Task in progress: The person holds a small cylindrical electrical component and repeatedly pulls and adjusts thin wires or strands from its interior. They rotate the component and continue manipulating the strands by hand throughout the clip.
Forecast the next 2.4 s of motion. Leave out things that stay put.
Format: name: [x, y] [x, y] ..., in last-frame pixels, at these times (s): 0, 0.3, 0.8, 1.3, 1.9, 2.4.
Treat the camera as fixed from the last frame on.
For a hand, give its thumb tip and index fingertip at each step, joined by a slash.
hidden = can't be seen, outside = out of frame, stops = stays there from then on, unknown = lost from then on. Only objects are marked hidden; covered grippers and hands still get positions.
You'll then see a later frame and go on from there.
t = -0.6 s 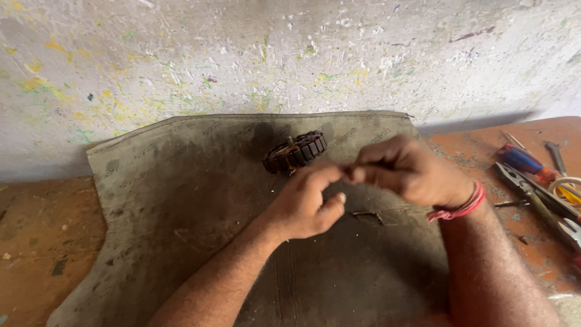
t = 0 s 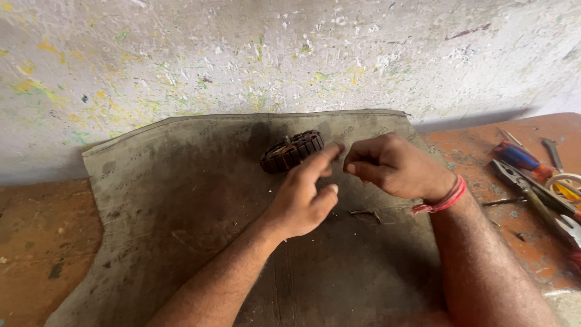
tangled bundle of thin copper wire: hidden [323, 210] [318, 207] [323, 211] [363, 211] [363, 210]
left hand: [338, 189]/[338, 151] [337, 173]/[339, 170] [317, 157]/[314, 153] [325, 220]/[307, 198] [317, 177]/[318, 175] [352, 198]/[346, 188]
right hand: [353, 167]/[351, 169] [342, 160]/[338, 139] [351, 178]/[350, 175] [350, 191]/[348, 182] [363, 183]/[362, 184] [363, 196]/[358, 194]

